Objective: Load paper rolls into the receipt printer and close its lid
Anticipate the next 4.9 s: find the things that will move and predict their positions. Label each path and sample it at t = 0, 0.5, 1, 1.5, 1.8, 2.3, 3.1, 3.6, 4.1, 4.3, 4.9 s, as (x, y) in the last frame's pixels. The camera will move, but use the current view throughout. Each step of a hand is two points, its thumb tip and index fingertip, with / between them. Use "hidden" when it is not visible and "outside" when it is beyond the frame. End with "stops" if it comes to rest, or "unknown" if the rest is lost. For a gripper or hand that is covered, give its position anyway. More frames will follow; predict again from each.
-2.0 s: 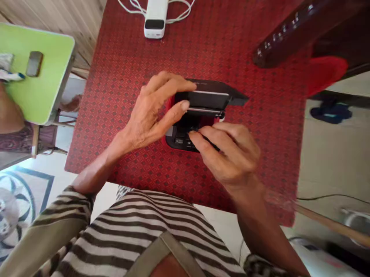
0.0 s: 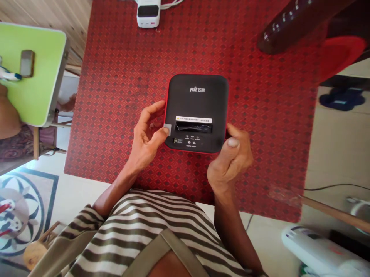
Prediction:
black and red receipt printer: (196, 113) (196, 112) (194, 104) (191, 102) (193, 100) stops
black paper roll with wide core: hidden (190, 124) (190, 124) (194, 111) (196, 109) (272, 127) (219, 150) stops
black paper roll with narrow core: hidden hidden hidden hidden hidden (223, 111) (223, 111) (223, 111) (222, 110) (221, 110) (270, 103)
left hand: (169, 133)/(165, 103) (169, 129)/(163, 104) (170, 128)/(164, 105) (171, 130)/(166, 107) (171, 128)/(166, 107) (167, 128)/(164, 106) (165, 125)/(162, 103) (165, 122)/(165, 102) (165, 123)/(162, 102) (165, 123)/(162, 102) (165, 128)/(162, 104)
right hand: (229, 142)/(216, 121) (229, 147)/(218, 120) (202, 106)/(190, 104) (188, 112)/(183, 112) (188, 110)/(182, 106) (245, 136)/(268, 116) (231, 149)/(233, 131) (206, 128)/(213, 100) (209, 119)/(207, 109) (208, 117)/(208, 109) (248, 114)/(249, 99)

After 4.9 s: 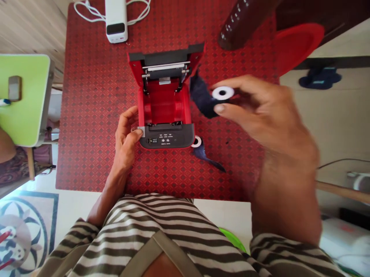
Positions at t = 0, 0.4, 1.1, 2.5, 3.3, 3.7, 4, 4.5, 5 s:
black and red receipt printer: (165, 104) (165, 102) (156, 100) (162, 100) (163, 105) (166, 106) (165, 108) (166, 111) (166, 113)
black paper roll with narrow core: (220, 97) (178, 122) (161, 109) (157, 109) (161, 110) (161, 110) (161, 110) hidden hidden
left hand: (142, 131)/(138, 110) (142, 130)/(141, 111) (158, 140)/(152, 119) (159, 129)/(166, 131) (161, 131)/(168, 134) (158, 137)/(179, 129) (160, 137)/(181, 130) (163, 138)/(179, 132) (161, 137)/(178, 125)
right hand: (209, 108)/(207, 96) (164, 129)/(173, 101) (162, 109)/(158, 113) (167, 104)/(157, 112) (191, 78)/(187, 38) (185, 83)/(171, 66) (193, 85)/(175, 77) (194, 126)/(169, 122) (191, 133)/(169, 131)

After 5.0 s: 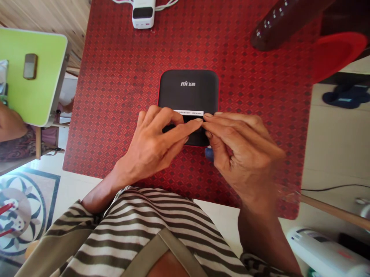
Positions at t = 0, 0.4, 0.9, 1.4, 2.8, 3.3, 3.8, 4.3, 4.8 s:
black and red receipt printer: (188, 106) (188, 107) (189, 108) (189, 108) (190, 95) (188, 95) (189, 95) (189, 94) (191, 91)
left hand: (180, 132)/(201, 121) (165, 120)/(152, 89) (163, 120)/(160, 97) (163, 124)/(158, 99) (167, 126)/(160, 103) (166, 126)/(160, 103) (167, 125)/(161, 103) (167, 127)/(161, 103) (174, 128)/(169, 110)
right hand: (211, 132)/(188, 126) (211, 131)/(207, 102) (219, 136)/(227, 108) (220, 138)/(225, 121) (184, 109)/(178, 105) (182, 105)/(178, 107) (184, 103)/(176, 102) (184, 102)/(177, 106) (187, 101)/(179, 109)

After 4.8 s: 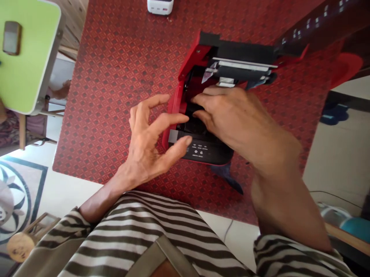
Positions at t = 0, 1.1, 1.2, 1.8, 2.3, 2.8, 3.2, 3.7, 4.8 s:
black paper roll with narrow core: (195, 110) (191, 107) (191, 108) (191, 105) (194, 112) (202, 107) (202, 110) (209, 117) (295, 173)
left hand: (189, 141)/(185, 119) (205, 130)/(195, 131) (202, 129)/(191, 133) (213, 132)/(195, 130) (206, 132)/(207, 135) (189, 134)/(203, 138) (184, 143)/(204, 143) unknown
right hand: (201, 108)/(189, 114) (203, 106)/(185, 111) (202, 107)/(184, 112) (199, 107)/(185, 107) (199, 106)/(185, 114) (202, 110)/(191, 113) (202, 109)/(191, 114) (214, 124)/(202, 126) (280, 197)/(360, 189)

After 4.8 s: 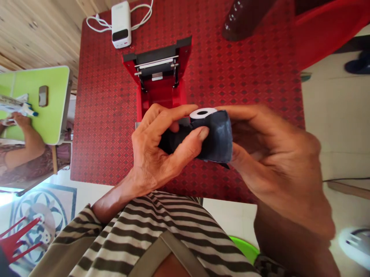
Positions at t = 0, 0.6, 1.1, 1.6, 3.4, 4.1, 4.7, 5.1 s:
black paper roll with narrow core: (203, 125) (215, 141) (206, 149) (199, 148) (209, 105) (201, 112) stops
left hand: (204, 135)/(201, 109) (221, 163)/(211, 130) (213, 179)/(215, 135) (209, 161)/(209, 143) (225, 120)/(207, 108) (159, 109)/(158, 87) (158, 124)/(155, 100) (154, 123)/(153, 104)
right hand: (195, 146)/(213, 118) (212, 155)/(219, 132) (202, 161)/(208, 139) (195, 163)/(205, 136) (204, 127)/(213, 107) (202, 117)/(198, 115) (199, 116)/(197, 107) (218, 108)/(212, 106)

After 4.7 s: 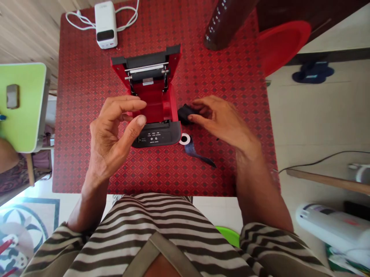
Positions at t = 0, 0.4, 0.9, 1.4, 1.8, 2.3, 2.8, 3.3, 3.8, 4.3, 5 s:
black and red receipt printer: (152, 100) (152, 100) (152, 100) (152, 100) (152, 100) (152, 100) (152, 100) (152, 100) (154, 102) (152, 111) (157, 113)
black paper roll with wide core: (184, 140) (184, 140) (184, 141) (212, 137) (143, 118) (145, 114) (155, 110) (147, 113) (149, 114) hidden hidden
left hand: (151, 130)/(147, 105) (147, 129)/(145, 109) (130, 131)/(136, 120) (139, 148)/(138, 123) (147, 155)/(149, 136) (137, 132)/(148, 129) (130, 124)/(134, 123) (143, 134)/(145, 124) (148, 130)/(157, 130) (140, 134)/(157, 130) (136, 118)/(122, 95)
right hand: (187, 118)/(185, 110) (203, 111)/(198, 109) (188, 145)/(178, 136) (201, 149)/(203, 133) (158, 120)/(155, 116) (159, 114)/(158, 120) (159, 110)/(154, 115) (156, 122)/(147, 134) (164, 92)/(157, 91) (165, 99)/(147, 108) (168, 126)/(153, 130)

